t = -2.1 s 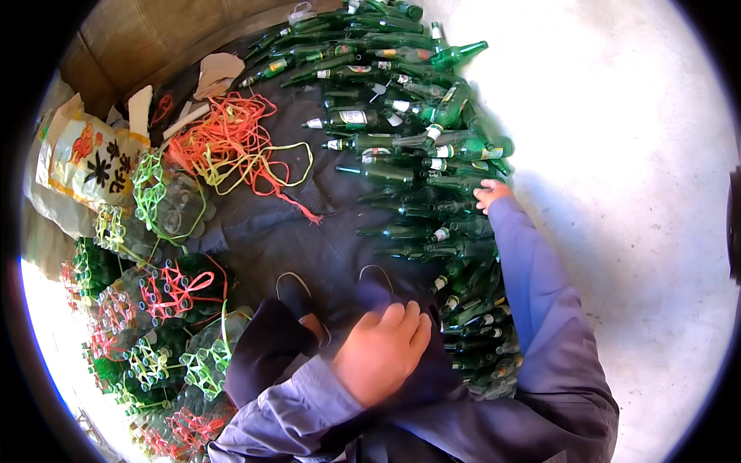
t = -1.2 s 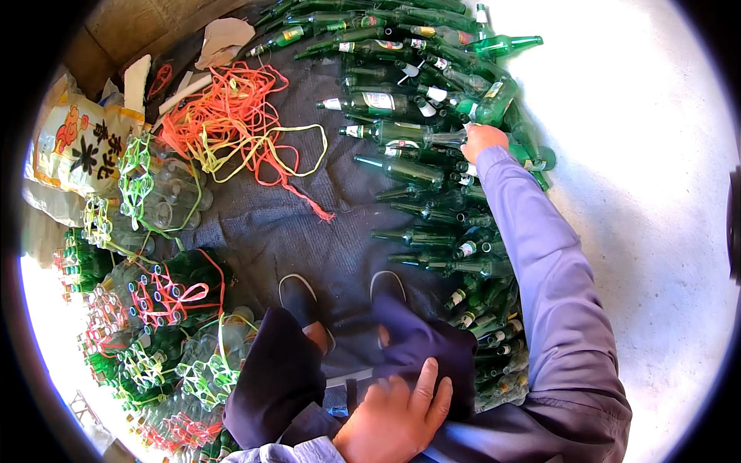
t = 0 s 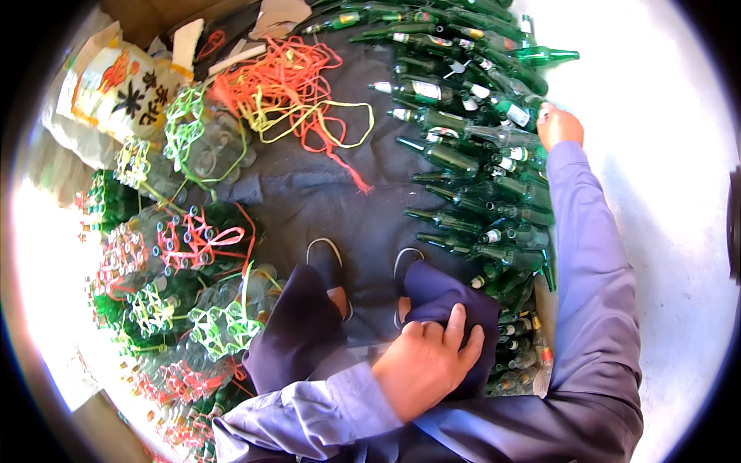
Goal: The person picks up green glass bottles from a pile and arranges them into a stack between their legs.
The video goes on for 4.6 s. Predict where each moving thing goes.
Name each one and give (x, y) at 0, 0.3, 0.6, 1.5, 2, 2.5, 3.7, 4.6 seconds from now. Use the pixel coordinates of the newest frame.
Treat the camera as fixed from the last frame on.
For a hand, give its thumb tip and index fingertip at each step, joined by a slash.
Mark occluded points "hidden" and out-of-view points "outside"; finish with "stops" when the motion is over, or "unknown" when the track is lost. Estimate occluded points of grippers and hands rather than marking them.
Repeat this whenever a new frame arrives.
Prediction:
green glass bottle: (535, 111) (532, 117) (520, 115) (329, 224) (323, 243) (332, 234) stops
green glass bottle: (554, 129) (554, 129) (554, 129) (554, 129) (554, 129) (554, 129) (552, 128) (455, 174)
left hand: (448, 358)/(471, 329) (455, 356)/(475, 321) (457, 348)/(474, 314) (452, 344)/(464, 308) (452, 347)/(466, 310) (448, 346)/(472, 310) (454, 344)/(477, 308) (454, 340)/(475, 305)
right hand: (543, 116)/(544, 108) (545, 119)/(546, 112) (538, 111)/(542, 105) (332, 227)/(342, 222) (330, 245)/(334, 240) (379, 218)/(381, 210) (554, 147)/(564, 144) (486, 173)/(492, 164)

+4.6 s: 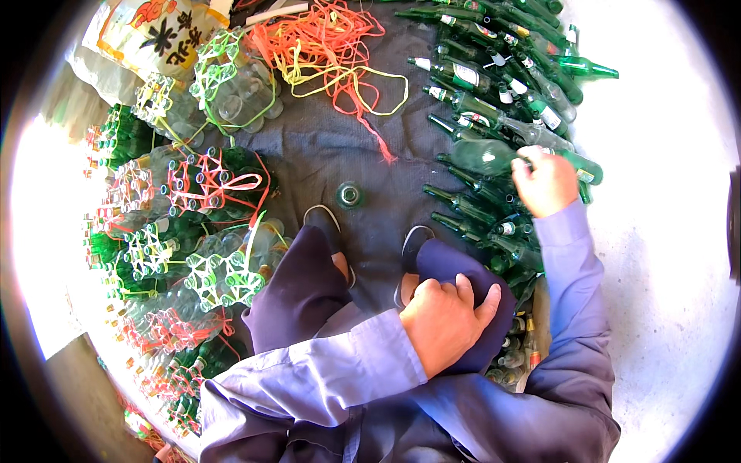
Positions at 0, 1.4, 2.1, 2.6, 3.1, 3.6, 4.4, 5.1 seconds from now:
green glass bottle: (486, 156) (378, 196) stops
green glass bottle: (580, 169) (580, 169) (582, 165) (584, 168) (585, 163) (557, 157) (406, 198) (403, 203)
left hand: (463, 319)/(489, 287) (444, 321)/(475, 285) (458, 327)/(487, 286) (456, 331)/(490, 285) (453, 333)/(483, 284) (453, 331)/(480, 282) (447, 317)/(471, 281) (450, 326)/(475, 280)
right hand: (516, 162)/(522, 154) (471, 187)/(475, 180) (540, 156)/(538, 149) (552, 164)/(550, 158) (586, 156)/(594, 152) (567, 155)/(572, 148) (404, 203)/(408, 191) (403, 211)/(407, 194)

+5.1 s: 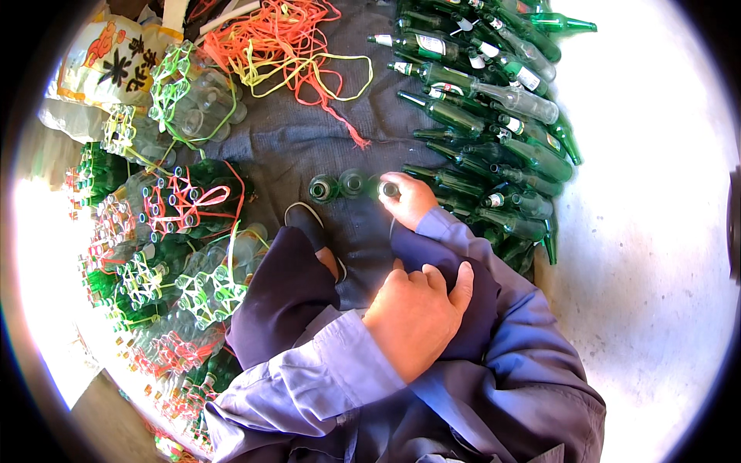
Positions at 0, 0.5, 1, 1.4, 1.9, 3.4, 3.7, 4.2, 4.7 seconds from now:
green glass bottle: (528, 205) (528, 205) (540, 208) (536, 202) (558, 208) (314, 232) (317, 224) (320, 220) (324, 222)
left hand: (440, 318)/(461, 267) (435, 328)/(461, 267) (439, 330)/(461, 268) (417, 312)/(434, 255) (338, 242)/(319, 184) (278, 196)/(262, 154) (275, 200)/(260, 159) stops
right hand: (382, 195)/(385, 177) (441, 223)/(443, 212) (503, 203)/(511, 186) (533, 198)/(539, 190) (565, 198)/(570, 192) (319, 235)/(320, 222) (318, 227)/(321, 213) (321, 225)/(324, 209) (337, 234)/(347, 223)

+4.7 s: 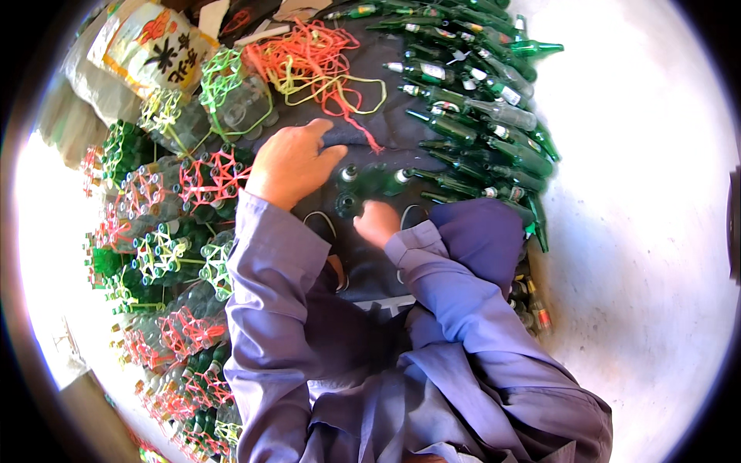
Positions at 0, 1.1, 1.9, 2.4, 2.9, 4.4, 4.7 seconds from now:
green glass bottle: hidden (569, 244) (516, 215) (520, 213) (533, 209) (378, 194) (377, 195)
left hand: (337, 152)/(326, 127) (311, 155)/(301, 137) (336, 166)/(329, 141) (355, 171)/(346, 142) (363, 178)/(345, 156) (369, 184)/(357, 158) (375, 186)/(363, 161)
right hand: (358, 219)/(366, 212) (466, 260)/(469, 242) (479, 210)/(482, 199) (490, 208)/(492, 200) (532, 203)/(540, 199) (376, 200)/(382, 195) (372, 199)/(376, 192)

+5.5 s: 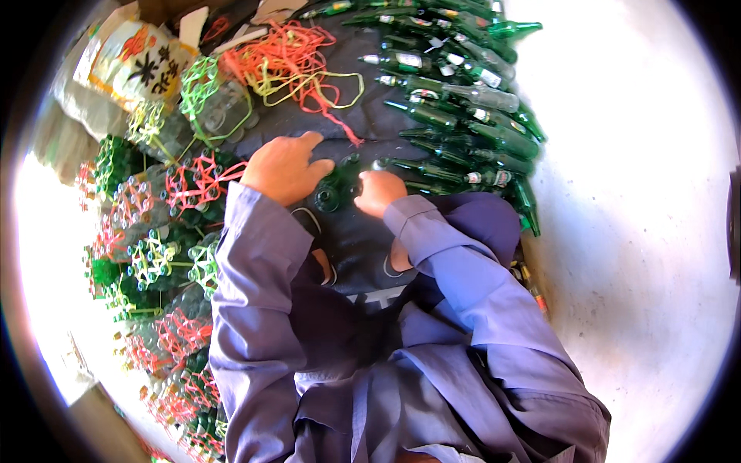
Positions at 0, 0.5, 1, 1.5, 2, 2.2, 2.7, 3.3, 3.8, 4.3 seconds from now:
green glass bottle: (508, 140) (508, 140) (513, 142) (517, 145) (527, 142) (524, 132) (527, 143) (413, 193) (384, 194) (381, 192)
left hand: (327, 164)/(313, 148) (341, 163)/(334, 139) (333, 177)/(325, 150) (341, 190)/(335, 157) (346, 192)/(340, 155) (344, 194)/(339, 159) (339, 182)/(332, 155) (337, 179)/(321, 163) (336, 182)/(326, 158) (337, 181)/(328, 158)
right hand: (366, 195)/(366, 187) (369, 189)/(377, 178) (486, 139)/(492, 133) (482, 138)/(482, 131) (501, 140)/(502, 135) (510, 137)/(515, 132) (530, 135)/(534, 129) (414, 192)/(415, 178) (384, 201)/(385, 188) (380, 198)/(381, 184)

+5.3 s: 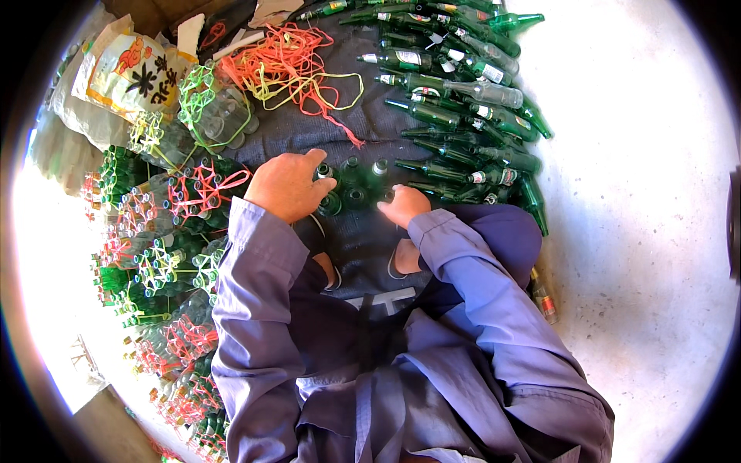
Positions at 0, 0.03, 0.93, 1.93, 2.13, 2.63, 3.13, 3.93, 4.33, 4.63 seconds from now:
green glass bottle: (512, 159) (512, 159) (512, 159) (519, 161) (520, 160) (513, 135) (485, 119) (369, 123) (328, 136) (323, 145)
left hand: (326, 185)/(317, 159) (326, 185)/(317, 159) (320, 173)/(310, 150) (311, 189)/(299, 161) (306, 187)/(295, 160) (303, 188)/(295, 159) (304, 184)/(294, 159) (308, 187)/(298, 160) (290, 186)/(279, 159) (292, 187)/(280, 159)
right hand: (381, 205)/(396, 193) (381, 205)/(397, 193) (393, 200)/(406, 179) (484, 157)/(483, 156) (486, 157)/(485, 156) (503, 130)/(509, 126) (485, 103)/(495, 101) (367, 109)/(375, 100) (328, 135)/(333, 127) (323, 147)/(328, 142)

